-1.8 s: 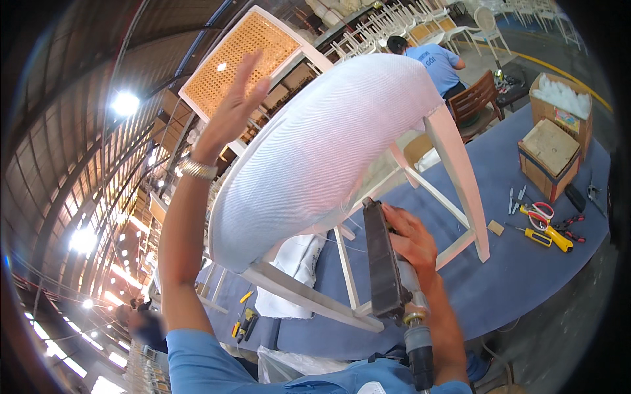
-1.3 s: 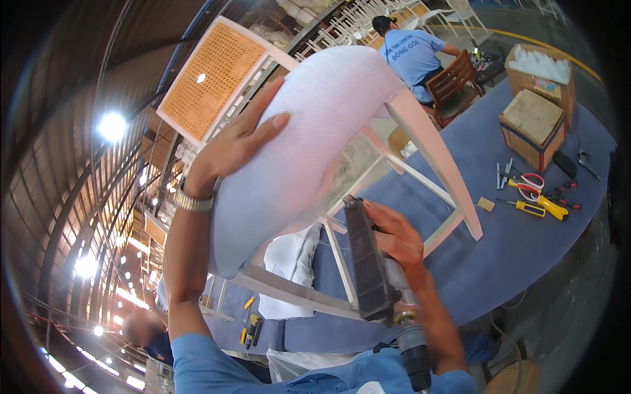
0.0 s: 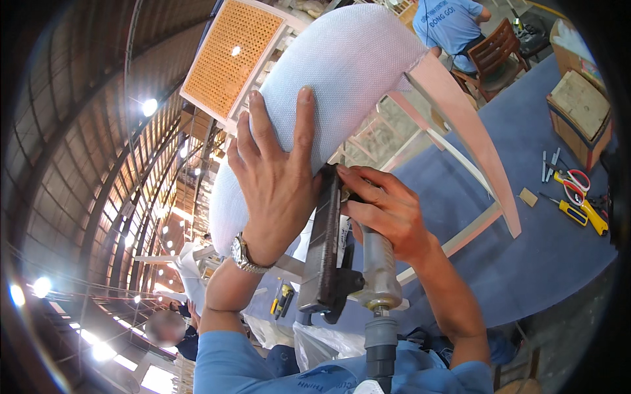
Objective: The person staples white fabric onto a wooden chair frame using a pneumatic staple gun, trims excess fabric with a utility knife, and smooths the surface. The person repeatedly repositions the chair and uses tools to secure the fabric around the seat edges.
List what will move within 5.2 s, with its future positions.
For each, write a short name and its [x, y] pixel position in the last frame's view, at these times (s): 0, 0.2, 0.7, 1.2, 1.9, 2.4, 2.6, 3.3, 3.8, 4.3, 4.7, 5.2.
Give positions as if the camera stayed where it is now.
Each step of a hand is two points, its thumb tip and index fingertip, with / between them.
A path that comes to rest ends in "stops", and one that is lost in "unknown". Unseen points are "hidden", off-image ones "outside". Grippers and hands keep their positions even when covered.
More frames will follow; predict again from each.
pneumatic staple gun: [345, 251] [338, 256] [395, 254] [380, 292] [341, 269] [332, 270] [328, 271] [375, 288] [346, 282] [317, 283] stops
left hand: [315, 165]/[307, 90] [303, 151]/[326, 104] [271, 200]/[239, 149] [254, 108]/[267, 67] [307, 182]/[275, 119] [301, 178]/[294, 125] [290, 176]/[306, 136] [236, 123]/[256, 94] [293, 198]/[240, 119] [293, 202]/[252, 138] [293, 198]/[253, 140] [291, 200]/[302, 169]
right hand: [353, 222]/[350, 208] [347, 229]/[344, 215] [377, 228]/[379, 219] [367, 255]/[371, 250] [343, 238]/[337, 222] [336, 240]/[332, 226] [330, 246]/[326, 233] [354, 252]/[358, 245] [338, 249]/[336, 239] [327, 254]/[320, 241] [324, 248]/[318, 236] [325, 253]/[319, 243]

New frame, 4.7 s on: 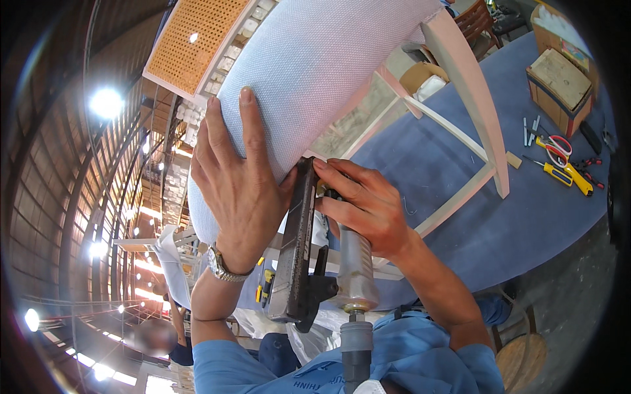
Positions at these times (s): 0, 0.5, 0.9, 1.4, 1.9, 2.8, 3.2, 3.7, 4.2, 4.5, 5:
pneumatic staple gun: [321, 251] [325, 253] [356, 257] [331, 263] [307, 262] [330, 272] [312, 275] [299, 267] [301, 269] [314, 283] [296, 276]
left hand: [287, 165]/[248, 90] [286, 167]/[306, 123] [205, 128]/[198, 83] [279, 178]/[216, 106] [272, 181]/[239, 113] [235, 167]/[213, 105] [277, 193]/[223, 128] [272, 185]/[234, 130] [247, 198]/[207, 136] [268, 203]/[209, 130] [264, 202]/[224, 145]
right hand: [329, 218]/[325, 204] [329, 224]/[324, 212] [347, 226]/[348, 220] [328, 230]/[328, 220] [315, 229]/[313, 219] [329, 246]/[324, 237] [313, 245]/[307, 236] [307, 239]/[302, 230] [308, 248]/[303, 238] [316, 254]/[309, 246] [303, 250]/[294, 239]

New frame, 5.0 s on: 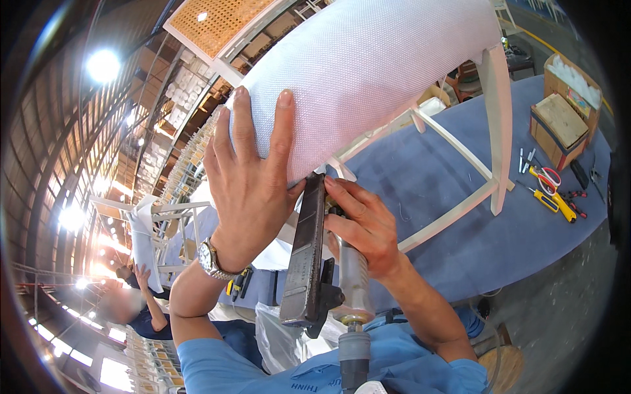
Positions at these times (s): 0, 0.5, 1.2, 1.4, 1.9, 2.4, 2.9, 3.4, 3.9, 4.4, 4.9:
pneumatic staple gun: [321, 261] [345, 259] [320, 267] [315, 269] [336, 266] [315, 272] [317, 270] [305, 269] [497, 237] [537, 222] [516, 210]
white upholstered chair with cane back: [360, 89] [360, 89] [360, 89] [360, 89] [360, 89] [360, 89] [360, 89] [360, 89] [360, 89] [360, 89] [352, 100]
left hand: [292, 176]/[287, 94] [283, 180]/[249, 85] [283, 175]/[279, 108] [280, 177]/[279, 112] [275, 193]/[249, 114] [279, 194]/[268, 121] [267, 201]/[242, 128] [263, 204]/[238, 134] [361, 110]/[283, 38] [547, 145]/[539, 67] [325, 217]/[295, 213]
right hand: [330, 233]/[326, 219] [335, 233]/[338, 218] [319, 234]/[317, 222] [317, 238]/[315, 223] [323, 242]/[325, 226] [313, 242]/[306, 230] [309, 244]/[307, 230] [305, 249]/[303, 236] [467, 237]/[476, 225] [528, 215]/[519, 225] [489, 115]/[487, 107]

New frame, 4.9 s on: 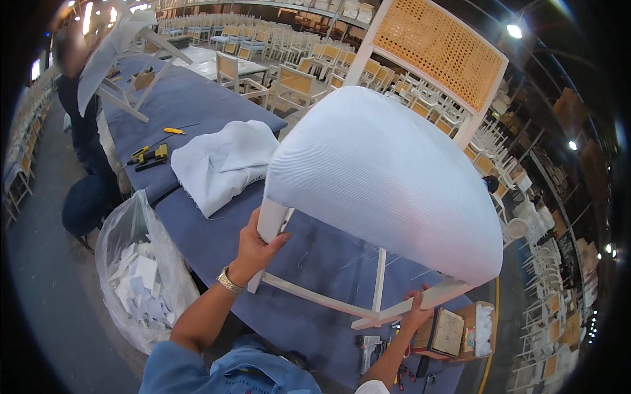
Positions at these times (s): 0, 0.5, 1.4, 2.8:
white upholstered chair with cane back: [385, 197] [406, 131] [408, 111] [415, 115]
left hand: [287, 232]/[270, 200] [314, 132]/[300, 121] [416, 63]/[397, 49] [320, 119]/[316, 82]
right hand: [420, 289]/[423, 284] [480, 212]/[493, 206] [477, 186]/[488, 183] [489, 113]/[497, 116]

